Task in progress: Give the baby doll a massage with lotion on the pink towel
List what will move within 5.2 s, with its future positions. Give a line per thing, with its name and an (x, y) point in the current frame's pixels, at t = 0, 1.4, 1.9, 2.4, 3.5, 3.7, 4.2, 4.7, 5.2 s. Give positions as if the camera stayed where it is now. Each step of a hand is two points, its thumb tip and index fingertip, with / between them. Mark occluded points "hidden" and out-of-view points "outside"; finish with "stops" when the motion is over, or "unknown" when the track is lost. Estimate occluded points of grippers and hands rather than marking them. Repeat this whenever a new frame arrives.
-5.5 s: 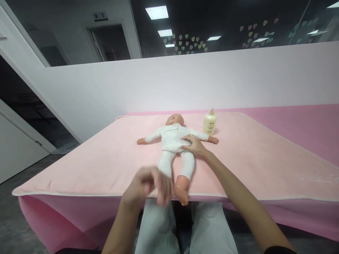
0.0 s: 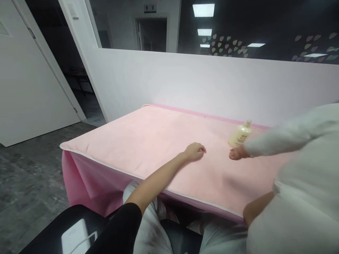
baby doll in white outfit: hidden (218, 145) (207, 145) (208, 153) (208, 147) (207, 146) (209, 144) (204, 147) (205, 147)
left hand: (204, 152)/(206, 152) (177, 125)/(185, 124) (169, 130)/(176, 127) (196, 135)/(189, 129) (181, 130)/(178, 131) (174, 130)/(173, 130) (206, 120)/(206, 118) (198, 120)/(198, 120) (204, 119)/(204, 116)

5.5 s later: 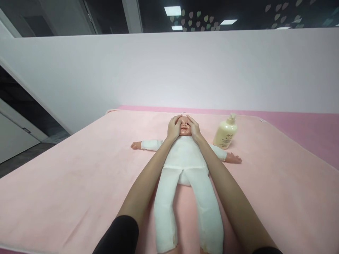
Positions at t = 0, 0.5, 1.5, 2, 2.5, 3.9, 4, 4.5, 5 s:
right hand: (187, 120)/(185, 115) (189, 120)/(187, 116) (191, 124)/(189, 117) (188, 121)/(188, 117) (190, 123)/(189, 117) (191, 124)/(189, 118) stops

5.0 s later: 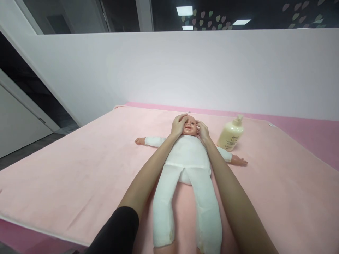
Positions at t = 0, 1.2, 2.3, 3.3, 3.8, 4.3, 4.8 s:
left hand: (185, 118)/(188, 115) (182, 126)/(180, 119) (189, 130)/(182, 118) (185, 126)/(182, 118) (187, 128)/(183, 117) (181, 123)/(182, 117) (186, 127)/(182, 117)
right hand: (196, 124)/(193, 120) (196, 125)/(195, 124) (190, 130)/(196, 121) (199, 124)/(196, 121) (190, 130)/(196, 121) (199, 124)/(196, 122) (192, 128)/(196, 121)

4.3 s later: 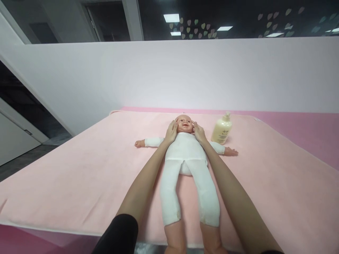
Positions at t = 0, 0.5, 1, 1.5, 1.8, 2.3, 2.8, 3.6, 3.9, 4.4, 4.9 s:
left hand: (177, 122)/(178, 117) (182, 125)/(178, 117) (180, 124)/(178, 118) (183, 128)/(177, 118) (181, 125)/(178, 117) (180, 124)/(178, 117) (178, 123)/(178, 118) (181, 125)/(179, 117) (180, 124)/(179, 117) (176, 122)/(178, 118) (177, 123)/(178, 118)
right hand: (194, 122)/(190, 120) (187, 126)/(191, 120) (190, 124)/(190, 120) (186, 127)/(190, 120) (189, 125)/(190, 120) (192, 123)/(190, 121) (185, 128)/(190, 121) (188, 126)/(191, 121) (189, 124)/(190, 120) (191, 124)/(191, 120) (192, 123)/(190, 121)

